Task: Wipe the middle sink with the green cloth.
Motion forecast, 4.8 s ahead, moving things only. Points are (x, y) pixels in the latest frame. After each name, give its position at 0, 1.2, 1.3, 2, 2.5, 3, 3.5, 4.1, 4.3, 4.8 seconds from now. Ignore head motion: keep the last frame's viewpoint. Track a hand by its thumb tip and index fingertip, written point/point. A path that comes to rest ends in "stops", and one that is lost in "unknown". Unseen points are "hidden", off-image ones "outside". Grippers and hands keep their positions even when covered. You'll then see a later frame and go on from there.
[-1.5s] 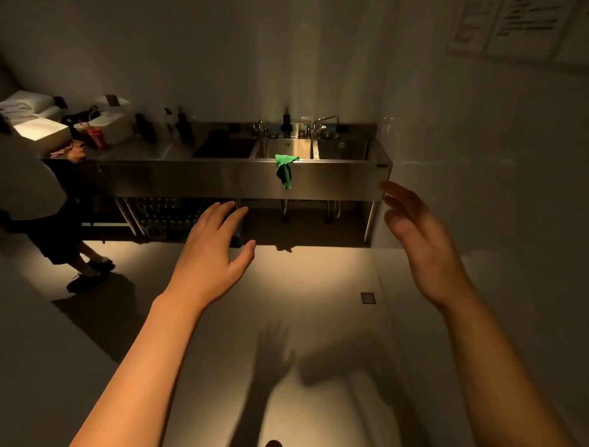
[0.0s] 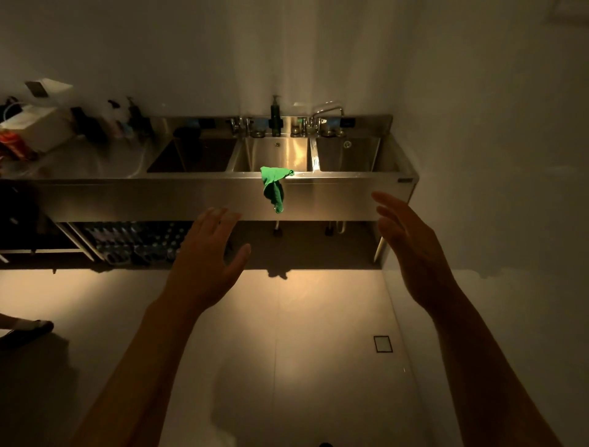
green cloth: (274, 185) (274, 185) (274, 185) (274, 185) (274, 185) (274, 185) (278, 183) (250, 187) (257, 187) (296, 187)
left hand: (249, 247)/(236, 214) (243, 144)/(237, 134) (238, 141)/(233, 131) (237, 139)/(232, 129) (246, 137)/(242, 129) (252, 143)/(248, 137) (239, 163)/(233, 164) (230, 175)/(228, 169) (233, 178)/(231, 172) (262, 181)/(261, 177)
right hand: (380, 218)/(374, 192) (295, 118)/(295, 111) (288, 114)/(288, 108) (276, 114)/(276, 112) (280, 119)/(279, 116) (270, 143)/(274, 137) (256, 172)/(264, 164) (233, 176)/(235, 168) (243, 176)/(243, 168) (281, 175)/(282, 169)

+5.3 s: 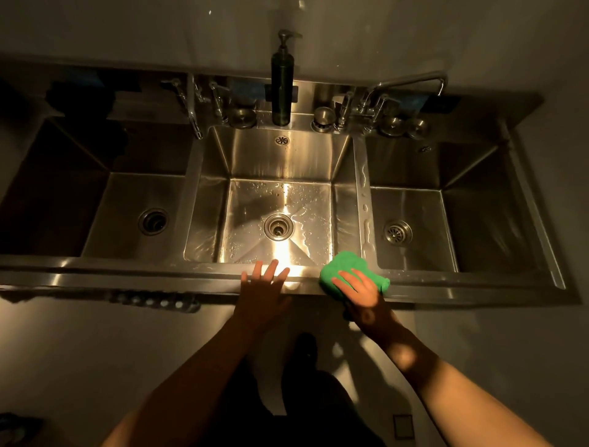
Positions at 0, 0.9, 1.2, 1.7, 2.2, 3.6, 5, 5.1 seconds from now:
green cloth: (351, 277) (369, 286) (375, 273) (362, 256) (364, 252) (362, 184) (361, 188) (362, 190)
left hand: (292, 296)/(286, 267) (296, 293)/(291, 265) (300, 295)/(289, 269) (304, 286)/(292, 264) (336, 276)/(331, 249) (365, 257)/(369, 235) (367, 261)/(369, 243) (367, 256)/(369, 240)
right hand: (348, 300)/(340, 286) (342, 308)/(356, 280) (349, 281)/(362, 258) (355, 230)/(363, 210) (351, 253)/(363, 229) (347, 162)/(354, 142) (348, 167)/(355, 147) (348, 171)/(355, 151)

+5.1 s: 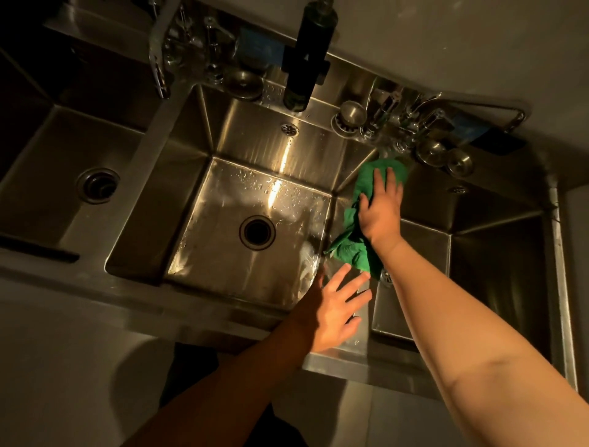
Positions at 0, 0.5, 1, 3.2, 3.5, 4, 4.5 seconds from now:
green cloth: (370, 217) (363, 270) (287, 247) (169, 180) (181, 175) (176, 178) (183, 154)
left hand: (359, 317)/(367, 295) (257, 260)/(262, 226) (158, 217)/(150, 178) (144, 185)/(141, 155) (143, 186)/(143, 155) (140, 186)/(143, 154) (135, 187)/(140, 157)
right hand: (364, 195)/(379, 172) (358, 264)/(366, 243) (286, 261)/(289, 234) (175, 149)/(183, 148) (184, 152)/(193, 150) (174, 171)/(186, 168) (176, 147)/(189, 144)

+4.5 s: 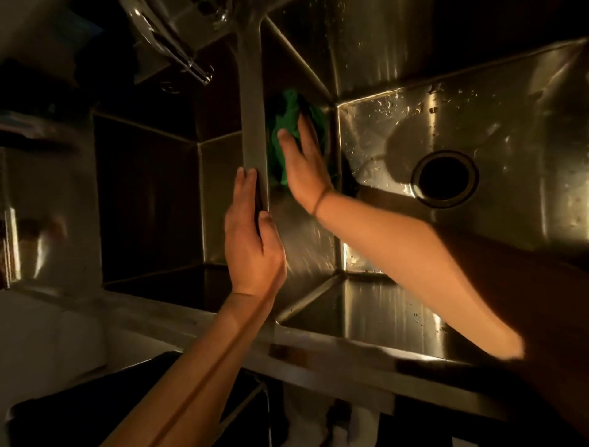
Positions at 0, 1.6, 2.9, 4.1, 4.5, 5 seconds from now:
green cloth: (294, 134) (338, 307) (386, 306) (389, 308) (428, 299) outside
left hand: (260, 212)/(248, 174) (259, 212)/(243, 168) (262, 215)/(247, 175) (364, 314)/(367, 317) (391, 320)/(376, 324) (551, 341)/(502, 334)
right hand: (282, 132)/(296, 115) (334, 320)/(328, 291) (380, 308)/(377, 292) (382, 321)/(371, 305) (416, 307)/(411, 290) (588, 318)/(570, 282)

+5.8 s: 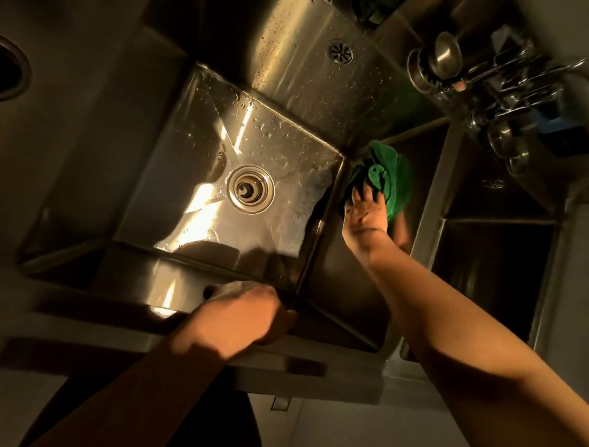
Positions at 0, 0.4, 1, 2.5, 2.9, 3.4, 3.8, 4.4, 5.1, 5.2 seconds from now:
green cloth: (378, 180) (379, 227) (391, 175) (251, 11) (327, 92) (337, 73) (257, 13) (331, 128) (330, 83) (295, 64)
left hand: (294, 317)/(267, 320) (293, 312)/(267, 317) (282, 311)/(267, 306) (213, 100)/(192, 4) (212, 101)/(192, 5) (215, 114)/(196, 11) (212, 113)/(194, 10) (214, 110)/(198, 9) (217, 115)/(200, 12) (219, 110)/(202, 9)
right hand: (350, 215)/(349, 196) (353, 266)/(353, 241) (366, 208)/(366, 188) (267, 64)/(226, 32) (356, 124)/(327, 114) (356, 110)/(321, 83) (254, 62)/(220, 40) (326, 150)/(319, 140) (333, 121)/(310, 99) (295, 101)/(275, 79)

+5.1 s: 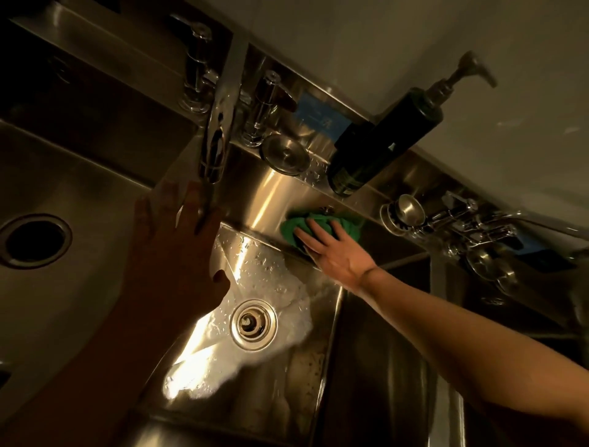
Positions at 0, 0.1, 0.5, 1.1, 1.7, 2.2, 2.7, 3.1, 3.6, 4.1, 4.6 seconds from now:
green cloth: (318, 230) (288, 219) (254, 266) (235, 282) (215, 295) (208, 303) (224, 261) (288, 277) (304, 290) (191, 327) (201, 332)
left hand: (222, 276)/(213, 206) (224, 272)/(215, 205) (225, 272)/(213, 210) (192, 259)/(190, 192) (191, 258)/(190, 186) (158, 280)/(176, 212) (172, 286)/(190, 223) (163, 295)/(174, 260) (161, 290)/(169, 268) (167, 287)/(166, 275) (163, 285)/(168, 270)
right hand: (325, 260)/(303, 243) (291, 247)/(273, 230) (249, 296)/(240, 264) (200, 311)/(216, 267) (164, 339)/(185, 289) (154, 341)/(179, 294) (189, 286)/(205, 253) (265, 279)/(288, 261) (276, 283)/(303, 274) (150, 367)/(163, 325) (192, 366)/(182, 329)

